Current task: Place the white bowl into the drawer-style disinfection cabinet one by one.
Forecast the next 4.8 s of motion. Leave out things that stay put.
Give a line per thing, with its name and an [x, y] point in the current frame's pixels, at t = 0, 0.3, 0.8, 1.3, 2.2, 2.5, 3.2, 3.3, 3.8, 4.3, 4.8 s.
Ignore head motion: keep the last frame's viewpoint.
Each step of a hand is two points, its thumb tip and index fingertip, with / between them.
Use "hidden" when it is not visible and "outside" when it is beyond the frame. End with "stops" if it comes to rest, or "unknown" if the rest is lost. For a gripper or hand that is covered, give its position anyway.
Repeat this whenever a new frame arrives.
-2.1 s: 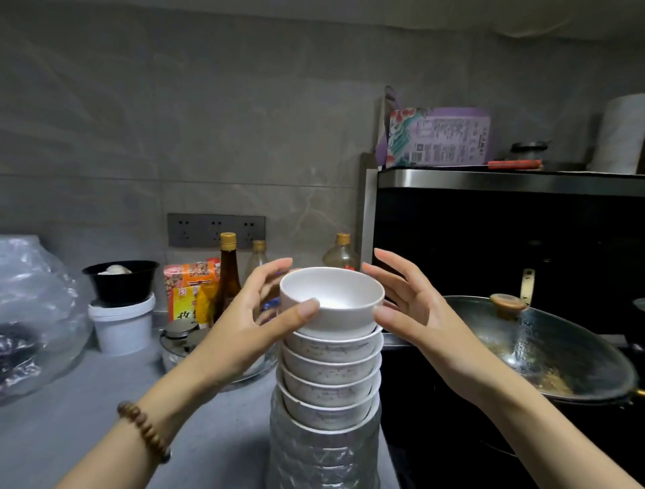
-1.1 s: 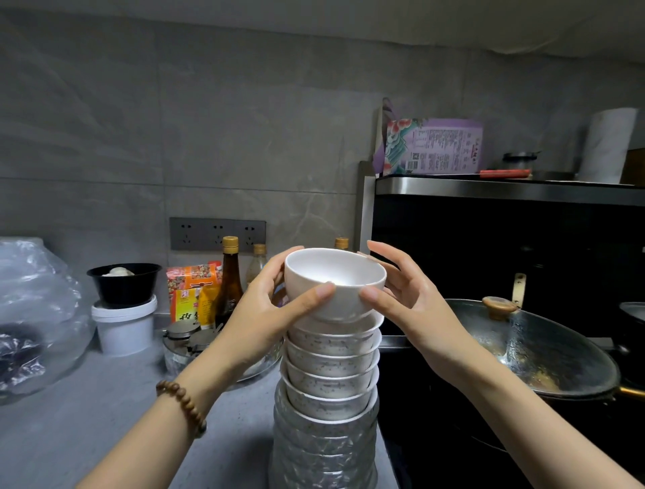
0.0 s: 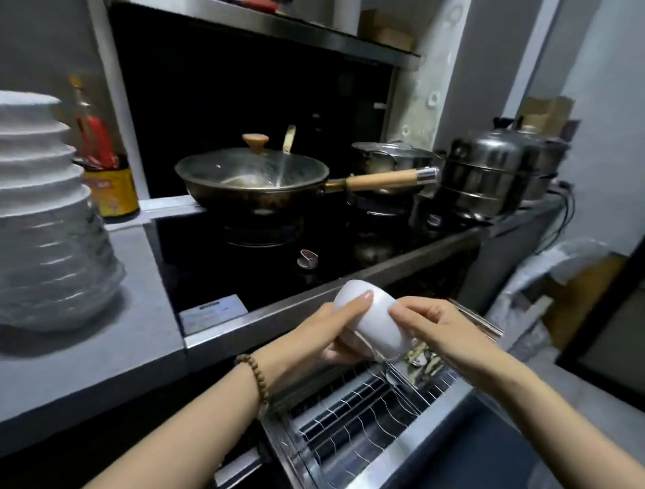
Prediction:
plain white bowl: [374, 320] [374, 365] [362, 374] stops
white floral bowl: [20, 111] [20, 111] [20, 111] [20, 111] [20, 111] [20, 111] [20, 111] [20, 111] outside outside outside
left hand: [380, 299]/[382, 319] [383, 349]/[373, 363] [367, 356]/[360, 369] [365, 359]/[353, 368] [366, 355]/[359, 355] [361, 320]/[361, 312] outside outside outside outside outside
right hand: [387, 306]/[372, 320] [383, 350]/[381, 358] [368, 359]/[367, 361] [367, 362]/[367, 365] [396, 340]/[392, 340] [404, 302]/[400, 291] [66, 97]/[84, 59] [14, 89]/[42, 46] outside/[6, 81] outside outside

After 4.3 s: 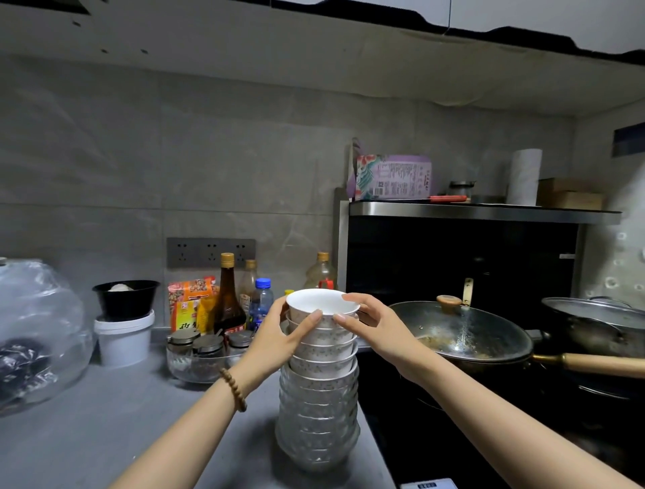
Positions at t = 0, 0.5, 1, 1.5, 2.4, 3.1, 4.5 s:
white floral bowl: [322, 308] [324, 302] [387, 280] outside outside outside outside
left hand: [319, 312]/[301, 292] [320, 307]/[304, 284] [388, 281]/[364, 247] outside/[643, 474] outside outside [554, 405]/[535, 359]
right hand: [333, 316]/[337, 297] [333, 310]/[338, 289] [417, 281]/[416, 290] outside outside outside [593, 412]/[577, 380]

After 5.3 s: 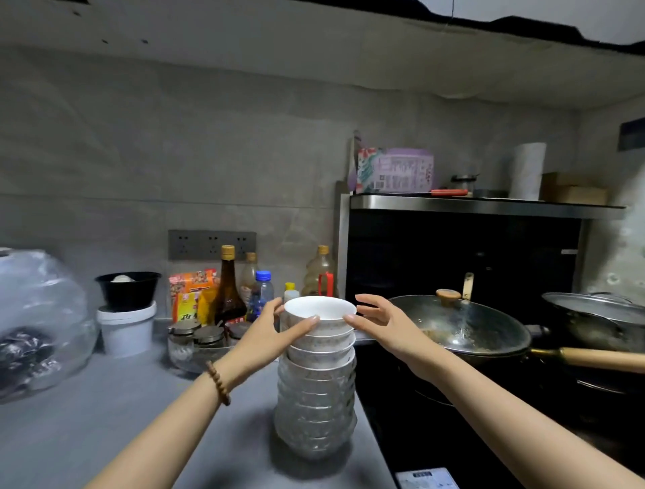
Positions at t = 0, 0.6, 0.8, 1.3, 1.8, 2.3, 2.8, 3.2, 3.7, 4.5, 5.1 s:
white floral bowl: [319, 314] [320, 314] [320, 307] [395, 298] outside outside outside outside outside outside outside
left hand: [316, 319]/[287, 295] [316, 314]/[303, 296] [317, 306]/[303, 284] [407, 297]/[382, 267] outside/[605, 485] outside outside outside outside outside [519, 366]/[490, 320]
right hand: [340, 315]/[348, 296] [333, 317]/[338, 299] [335, 309]/[339, 291] [440, 304]/[429, 312] outside outside outside outside outside outside [552, 391]/[541, 354]

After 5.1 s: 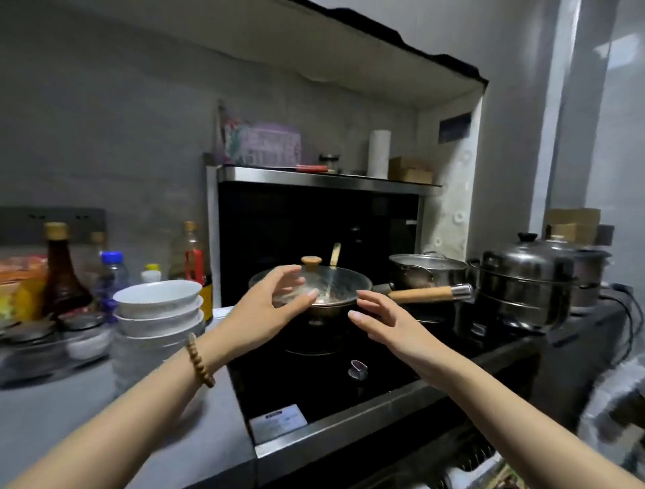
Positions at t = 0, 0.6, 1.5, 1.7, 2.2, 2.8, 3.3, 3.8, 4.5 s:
white floral bowl: [157, 299] [157, 299] [159, 297] [161, 282] [246, 279] [400, 423] outside outside outside
left hand: [315, 295]/[309, 266] [140, 287]/[135, 264] [143, 299]/[139, 279] [146, 280]/[140, 259] [241, 273]/[235, 254] [392, 397]/[400, 419] outside outside outside
right hand: [348, 314]/[351, 290] [194, 292]/[211, 266] [170, 299]/[180, 283] [174, 282]/[184, 268] [272, 267]/[274, 274] [410, 408]/[404, 423] outside outside outside

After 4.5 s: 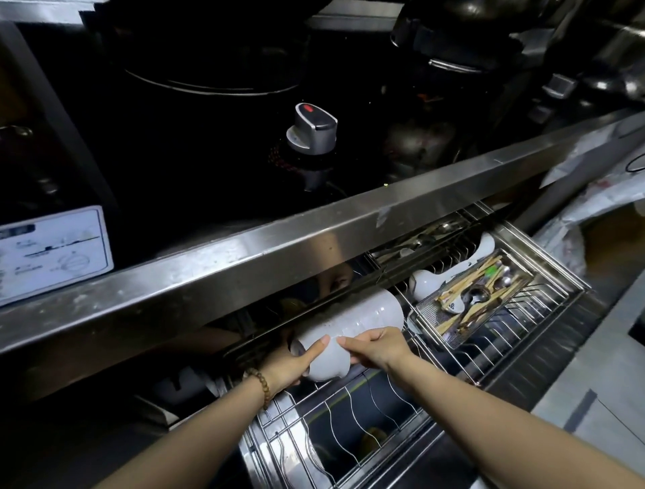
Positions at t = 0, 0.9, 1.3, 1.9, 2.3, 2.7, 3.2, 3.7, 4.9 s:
left hand: [327, 334]/[302, 333] [335, 353]/[315, 328] [384, 307]/[361, 195] unknown
right hand: [336, 342]/[349, 348] [393, 356]/[387, 342] [566, 293]/[529, 179] unknown

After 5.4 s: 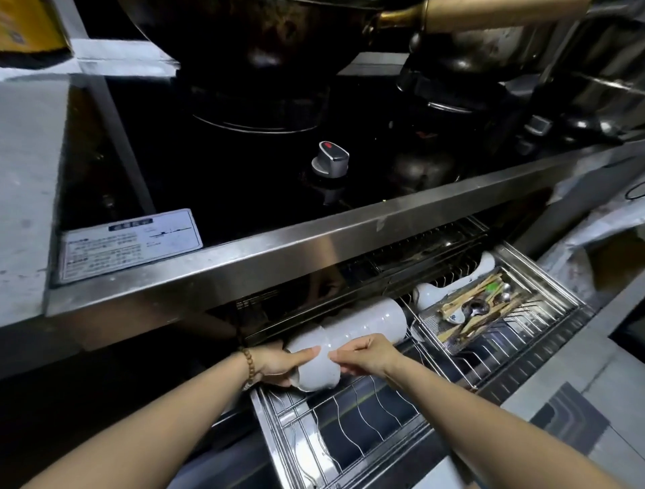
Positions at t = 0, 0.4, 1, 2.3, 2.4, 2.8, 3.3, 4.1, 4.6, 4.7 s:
left hand: [319, 342]/[307, 372] [320, 347]/[295, 355] [320, 345]/[292, 329] unknown
right hand: [329, 357]/[333, 360] [331, 357]/[336, 359] [342, 351]/[346, 353] unknown

